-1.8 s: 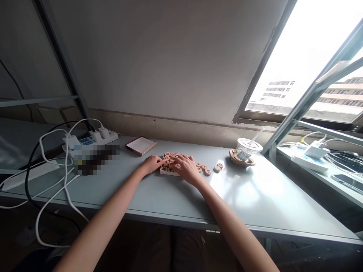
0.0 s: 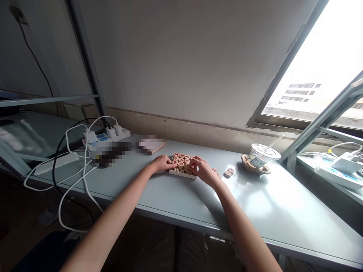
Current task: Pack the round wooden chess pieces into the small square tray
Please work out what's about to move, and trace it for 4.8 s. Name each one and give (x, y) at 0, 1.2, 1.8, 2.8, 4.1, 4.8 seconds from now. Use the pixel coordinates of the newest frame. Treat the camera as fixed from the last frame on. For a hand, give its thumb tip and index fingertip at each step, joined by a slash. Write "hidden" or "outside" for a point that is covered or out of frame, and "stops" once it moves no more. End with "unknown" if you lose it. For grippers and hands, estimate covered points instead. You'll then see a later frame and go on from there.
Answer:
round wooden chess piece: (214, 171) (195, 164) (194, 164) (181, 164) hidden hidden
round wooden chess piece: (218, 175) (218, 175) (218, 175) (218, 175) (212, 172) (187, 167)
left hand: (177, 166)/(167, 170) (177, 167)/(166, 170) (177, 167)/(166, 169) (175, 158)/(167, 171) (177, 167)/(167, 172) (176, 164)/(167, 170)
right hand: (189, 167)/(191, 167) (194, 167)/(195, 165) (193, 167)/(194, 165) (182, 167)/(180, 165) (210, 173)/(208, 169) (186, 164)/(189, 166)

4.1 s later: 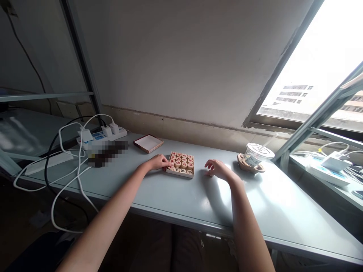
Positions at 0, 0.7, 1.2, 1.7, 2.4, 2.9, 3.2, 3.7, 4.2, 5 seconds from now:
round wooden chess piece: (208, 170) (184, 166) hidden hidden hidden hidden hidden hidden hidden hidden
round wooden chess piece: (223, 173) (223, 173) (218, 170) (212, 169) (183, 166) hidden hidden hidden hidden hidden
round wooden chess piece: (226, 169) (226, 169) (226, 169) (226, 169) (226, 169) (222, 167) (221, 165) (199, 163) (191, 167) (189, 169)
right hand: (206, 172)/(205, 167) (183, 163)/(186, 165) (213, 169)/(217, 169) (211, 168)/(212, 168) (186, 170)/(183, 167) (214, 166)/(216, 164) (219, 168)/(220, 164) (199, 164)/(199, 164) (190, 170)/(190, 168) (189, 171)/(188, 170)

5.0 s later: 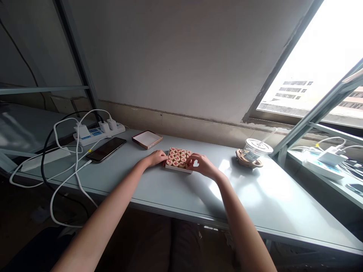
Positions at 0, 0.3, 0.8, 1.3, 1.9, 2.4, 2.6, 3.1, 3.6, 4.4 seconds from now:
printed cardboard box lid: (147, 140) (147, 139) (169, 129) (185, 147) (182, 157) (181, 159) (180, 159) (180, 161) (181, 157) (156, 140)
right hand: (188, 167)/(188, 166) (188, 165)/(187, 165) (190, 154)/(188, 149) (198, 146)/(197, 140) (193, 156)/(190, 155) (189, 159)/(189, 154) (190, 157)/(189, 152) (194, 152)/(191, 153) (195, 151)/(193, 147) (193, 153)/(191, 149)

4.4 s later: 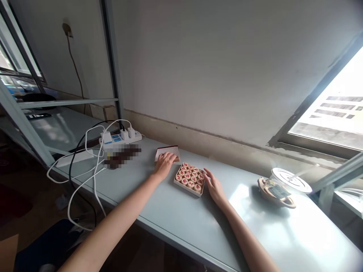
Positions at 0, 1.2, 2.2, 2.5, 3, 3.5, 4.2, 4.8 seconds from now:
round wooden chess piece: hidden (201, 177) (210, 178) (210, 178) (209, 176) (209, 176) (209, 176) hidden
round wooden chess piece: hidden hidden hidden (200, 179) (209, 183) (211, 182) (213, 181) hidden
round wooden chess piece: hidden hidden hidden hidden hidden (200, 185) (214, 192) (220, 192)
left hand: (175, 161)/(178, 156) (179, 165)/(184, 165) stops
right hand: (206, 175)/(204, 169) (203, 174)/(204, 174) (210, 179)/(212, 179) (204, 181)/(203, 177) (209, 184)/(211, 183) (201, 188)/(198, 184) (218, 192)/(224, 195) (196, 174)/(188, 170)

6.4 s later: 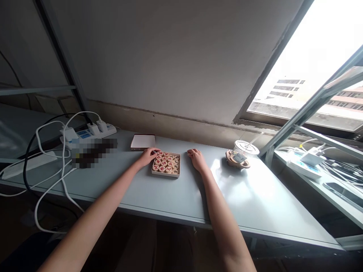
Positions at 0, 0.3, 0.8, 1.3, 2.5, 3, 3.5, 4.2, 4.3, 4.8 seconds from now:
small square tray: (166, 165) (167, 164) (166, 165) (166, 164) (166, 164) (166, 164) (167, 164) (168, 172) stops
round wooden chess piece: (189, 154) (193, 154) (200, 152) (200, 152) (200, 152) hidden hidden hidden hidden hidden
round wooden chess piece: hidden hidden (176, 159) (197, 154) (200, 157) hidden hidden hidden hidden hidden
round wooden chess piece: hidden hidden hidden hidden (171, 165) (200, 157) (195, 154) hidden hidden hidden
round wooden chess piece: hidden hidden hidden hidden hidden hidden hidden (170, 160) (173, 158) (204, 152)
left hand: (158, 153)/(162, 151) (159, 153)/(162, 151) (160, 153)/(162, 151) (159, 153)/(162, 151) (160, 153)/(162, 152) (159, 153)/(162, 151) (159, 153)/(162, 151) (164, 157)/(168, 156) stops
right hand: (192, 154)/(188, 152) (197, 152)/(198, 142) (173, 161)/(173, 158) (195, 155)/(194, 151) (171, 172)/(169, 167) (200, 165)/(197, 156) (195, 156)/(192, 151) (172, 163)/(167, 157) (171, 161)/(169, 158) (203, 152)/(201, 148)

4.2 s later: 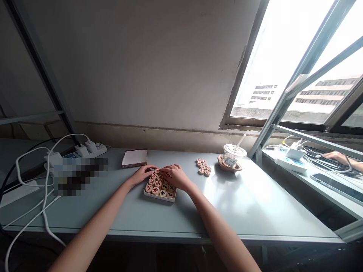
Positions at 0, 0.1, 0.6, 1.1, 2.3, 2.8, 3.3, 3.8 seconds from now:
round wooden chess piece: (161, 173) (163, 171) (195, 161) (195, 162) hidden hidden hidden hidden
round wooden chess piece: hidden hidden hidden (164, 175) (191, 162) (195, 164) hidden hidden
right hand: (164, 175)/(158, 170) (163, 174)/(160, 171) (194, 161)/(191, 157) (162, 181)/(160, 175) (190, 164)/(187, 160) (166, 178)/(167, 173) (171, 178)/(167, 172) (156, 195)/(152, 186)

